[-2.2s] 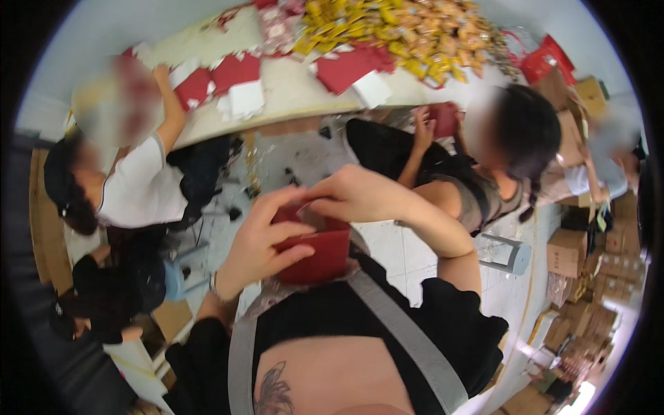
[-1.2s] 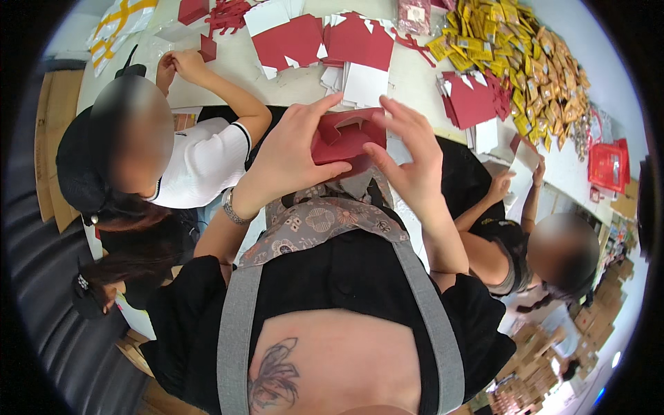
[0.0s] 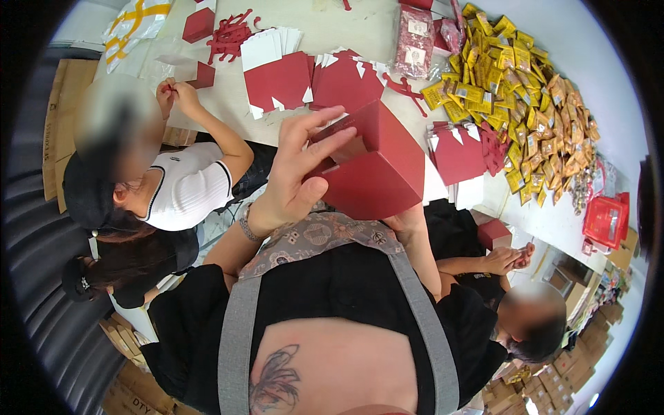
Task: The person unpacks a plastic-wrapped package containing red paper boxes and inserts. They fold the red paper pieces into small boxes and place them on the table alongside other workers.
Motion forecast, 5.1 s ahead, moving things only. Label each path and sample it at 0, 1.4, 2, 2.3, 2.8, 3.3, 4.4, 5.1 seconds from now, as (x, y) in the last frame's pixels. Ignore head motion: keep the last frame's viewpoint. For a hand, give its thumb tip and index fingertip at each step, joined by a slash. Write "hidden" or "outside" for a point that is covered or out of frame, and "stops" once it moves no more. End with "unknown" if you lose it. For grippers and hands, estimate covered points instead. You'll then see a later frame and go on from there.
red paper gift box with floral lid: (371, 164) (358, 207) (369, 190) (363, 180) (352, 223) (379, 297) (430, 330) (415, 349)
left hand: (341, 184)/(346, 130) (352, 244)/(353, 139) (348, 195)/(354, 126) (335, 161)/(347, 120) (349, 196)/(361, 177) (387, 284)/(391, 270) (435, 334)/(428, 325) (413, 355)/(411, 344)

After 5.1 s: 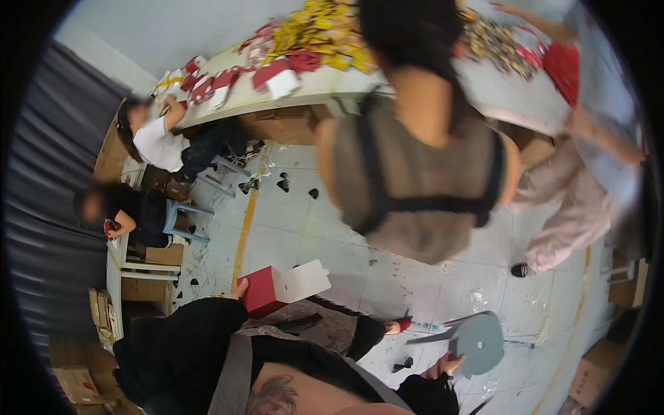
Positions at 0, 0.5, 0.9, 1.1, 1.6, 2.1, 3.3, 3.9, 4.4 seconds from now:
red paper gift box with floral lid: (266, 290) (157, 214) (148, 190) (143, 192) (146, 230) (154, 186) (175, 128) (193, 115) (200, 107)
blue-grey plastic stool: (476, 343) (343, 279) (294, 224) (289, 208) (266, 192) (266, 206) (258, 230) hidden hidden
left hand: (245, 280)/(265, 284) (153, 224)/(166, 222) (141, 202)/(150, 204) (136, 205)/(143, 208) (139, 239)/(142, 249) (147, 196)/(150, 202) (168, 151)/(176, 137) (190, 138)/(191, 127) (195, 124)/(205, 117)
right hand: (453, 351)/(466, 354) (347, 292)/(357, 295) (293, 230)/(315, 233) (287, 212)/(311, 212) (267, 190)/(289, 188) (270, 202)/(292, 196) (273, 214)/(282, 206) (282, 203)/(287, 203) (312, 161)/(314, 163)

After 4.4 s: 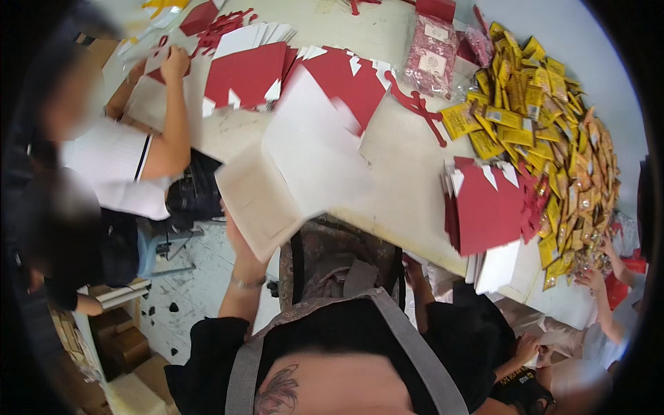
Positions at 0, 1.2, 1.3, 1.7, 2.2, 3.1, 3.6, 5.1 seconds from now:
red paper gift box with floral lid: (275, 187) (340, 269) (375, 239) (421, 211) (421, 211) (361, 225) (365, 221) (433, 253)
red ribbon strip: (417, 107) (417, 107) (425, 112) (519, 155) (386, 260) (438, 260) (387, 225) hidden
left hand: (229, 198)/(257, 171) (343, 254)/(322, 210) (362, 242)/(345, 196) (375, 239)/(338, 181) (383, 261)/(391, 247) (338, 242)/(356, 230) (361, 238)/(357, 228) (401, 229)/(408, 218)
right hand: (402, 256)/(399, 253) (430, 180)/(441, 162) (440, 136)/(450, 132) (513, 178)/(512, 158) (394, 279)/(397, 266) (436, 260)/(436, 252) (390, 238)/(391, 224) (419, 238)/(420, 231)

